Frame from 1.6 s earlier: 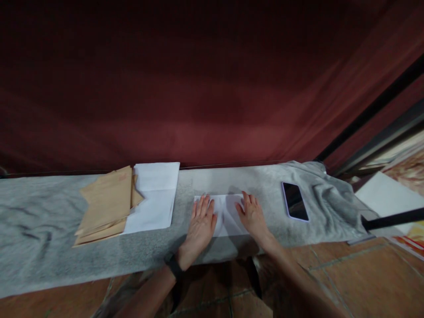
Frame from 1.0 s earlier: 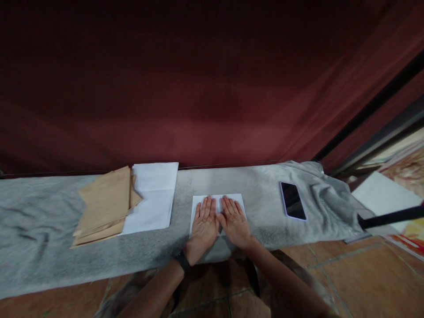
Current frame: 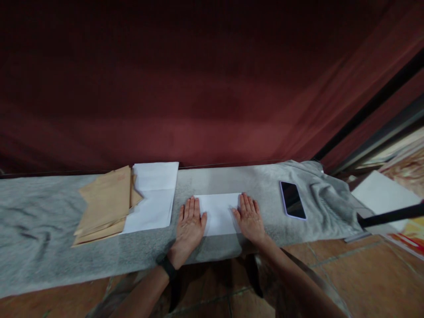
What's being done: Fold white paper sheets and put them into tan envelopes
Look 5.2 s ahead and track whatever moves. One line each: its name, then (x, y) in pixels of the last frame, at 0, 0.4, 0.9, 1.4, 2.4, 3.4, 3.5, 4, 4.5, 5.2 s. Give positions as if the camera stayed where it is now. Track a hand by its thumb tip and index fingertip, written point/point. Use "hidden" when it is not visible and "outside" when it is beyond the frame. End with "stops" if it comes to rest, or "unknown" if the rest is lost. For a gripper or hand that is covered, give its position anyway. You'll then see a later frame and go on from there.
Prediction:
left hand: (202, 215)/(197, 200) (211, 229)/(213, 210) (218, 234)/(212, 213) (216, 231)/(207, 212) (206, 233)/(199, 217) (215, 215)/(218, 201) (213, 213)/(214, 199) (206, 213)/(199, 200) (201, 225)/(197, 209) (215, 244)/(208, 225)
right hand: (235, 210)/(242, 196) (218, 237)/(218, 215) (228, 232)/(230, 213) (241, 227)/(244, 212) (237, 244)/(239, 226) (219, 210)/(218, 201) (218, 210)/(218, 199) (233, 210)/(238, 198) (241, 222)/(245, 205) (238, 245)/(239, 226)

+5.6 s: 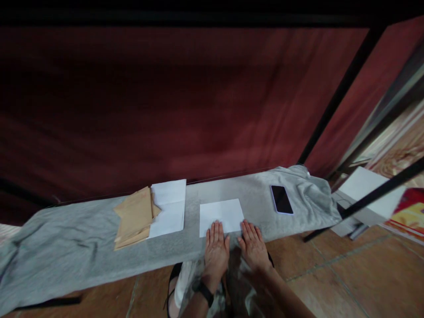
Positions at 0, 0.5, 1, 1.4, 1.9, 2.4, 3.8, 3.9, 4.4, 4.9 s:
folded white paper sheet: (221, 217) (221, 217) (221, 216) (221, 216) (221, 216) (221, 216) (221, 217) (221, 220) (206, 220) (214, 225)
left hand: (224, 240)/(221, 225) (230, 229)/(225, 217) (217, 229)/(212, 217) (217, 229)/(212, 217) (221, 229)/(212, 216) (221, 229)/(212, 217) (222, 237)/(218, 223) (228, 243)/(226, 226) (207, 233)/(204, 225) (206, 237)/(205, 224)
right hand: (240, 239)/(240, 224) (241, 240)/(241, 225) (228, 228)/(228, 215) (219, 214)/(220, 204) (235, 213)/(238, 203) (229, 239)/(228, 224) (238, 217)/(238, 223) (237, 222)/(236, 228) (221, 226)/(216, 218) (229, 217)/(224, 212)

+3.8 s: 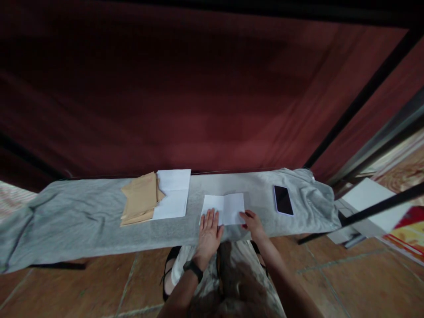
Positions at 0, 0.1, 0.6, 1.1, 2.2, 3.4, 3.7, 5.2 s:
folded white paper sheet: (223, 209) (223, 212) (208, 210) (215, 216) stops
left hand: (222, 227)/(219, 214) (227, 234)/(226, 218) (208, 222)/(206, 215) (207, 226)/(207, 214) (215, 231)/(209, 217) (224, 226)/(221, 212) (225, 226)/(220, 211) (211, 224)/(206, 211)
right hand: (240, 211)/(239, 216) (238, 215)/(237, 221) (222, 217)/(217, 209) (230, 210)/(225, 205) (230, 228)/(230, 214) (225, 218)/(222, 209) (230, 218)/(228, 206) (228, 223)/(228, 210)

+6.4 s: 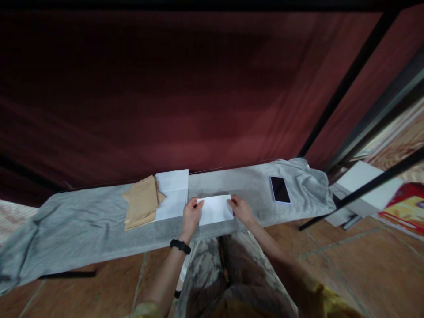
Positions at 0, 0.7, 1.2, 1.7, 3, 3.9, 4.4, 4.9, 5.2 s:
tan envelope: (142, 200) (142, 200) (142, 200) (142, 200) hidden (190, 228) (207, 230) (214, 242) (212, 243)
left hand: (203, 201)/(202, 202) (202, 205)/(202, 201) (211, 215)/(204, 205) (207, 218)/(204, 206) unknown
right hand: (229, 201)/(228, 204) (217, 210)/(216, 202) (221, 213)/(220, 201) (210, 216)/(208, 207) (215, 217)/(216, 206) (212, 234)/(209, 228) (227, 227)/(224, 226) (233, 234)/(229, 233) (239, 228)/(235, 228)

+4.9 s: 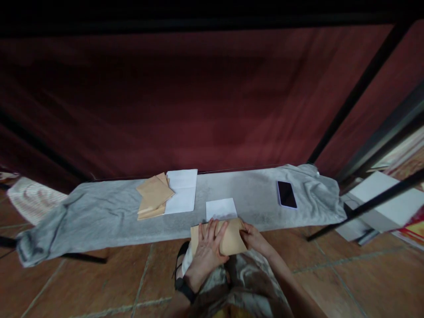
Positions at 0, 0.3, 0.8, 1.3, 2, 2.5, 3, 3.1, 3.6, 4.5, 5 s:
folded white paper sheet: (221, 209) (221, 209) (221, 209) (220, 209) (227, 203) (230, 218) (232, 222) (231, 219) (235, 215) hidden hidden
tan envelope: (219, 238) (216, 238) (216, 244) (207, 240) (192, 240) (198, 240) (204, 238) (209, 235) (214, 231) (219, 207) (223, 199)
left hand: (226, 255)/(226, 224) (225, 251)/(222, 222) (217, 260)/(220, 232) (206, 254)/(200, 229) (191, 254)/(184, 232) (196, 256)/(188, 230) (202, 253)/(196, 226) (206, 250)/(201, 223) (211, 246)/(210, 219) (220, 226)/(216, 222) (219, 216)/(215, 205)
right hand: (237, 232)/(233, 231) (244, 226)/(239, 226) (235, 243)/(233, 248) (232, 208)/(236, 206) (236, 202)/(241, 205) (241, 213)/(244, 216) (239, 218)/(241, 224) (233, 222)/(234, 228) (236, 224)/(234, 224) (237, 215)/(235, 213) (236, 213)/(237, 212)

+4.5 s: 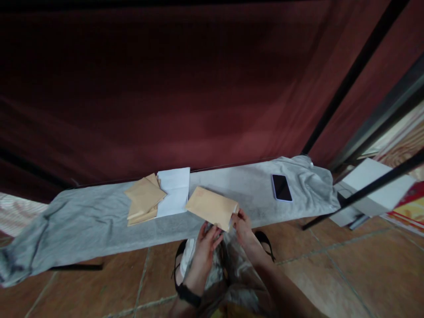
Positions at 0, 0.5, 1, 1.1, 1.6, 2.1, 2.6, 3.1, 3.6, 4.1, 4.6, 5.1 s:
tan envelope: (212, 208) (216, 198) (213, 198) stops
left hand: (214, 227)/(210, 222) (214, 216)/(209, 204) (208, 219)/(211, 211) (208, 219)/(211, 213) (218, 191)/(217, 182) (220, 201)/(221, 191) (220, 223)/(222, 210) (213, 219)/(219, 210) (218, 205)/(220, 195) (221, 195)/(224, 187) (216, 221)/(215, 208) (208, 219)/(206, 207)
right hand: (231, 214)/(229, 212) (230, 212)/(231, 210) (226, 214)/(220, 210) (226, 215)/(220, 211) (227, 216)/(220, 211) (227, 217)/(221, 212) (225, 219)/(220, 211) (220, 224)/(215, 214) (218, 227)/(216, 215) (219, 227)/(215, 216) (220, 227)/(216, 216) (221, 223)/(221, 212)

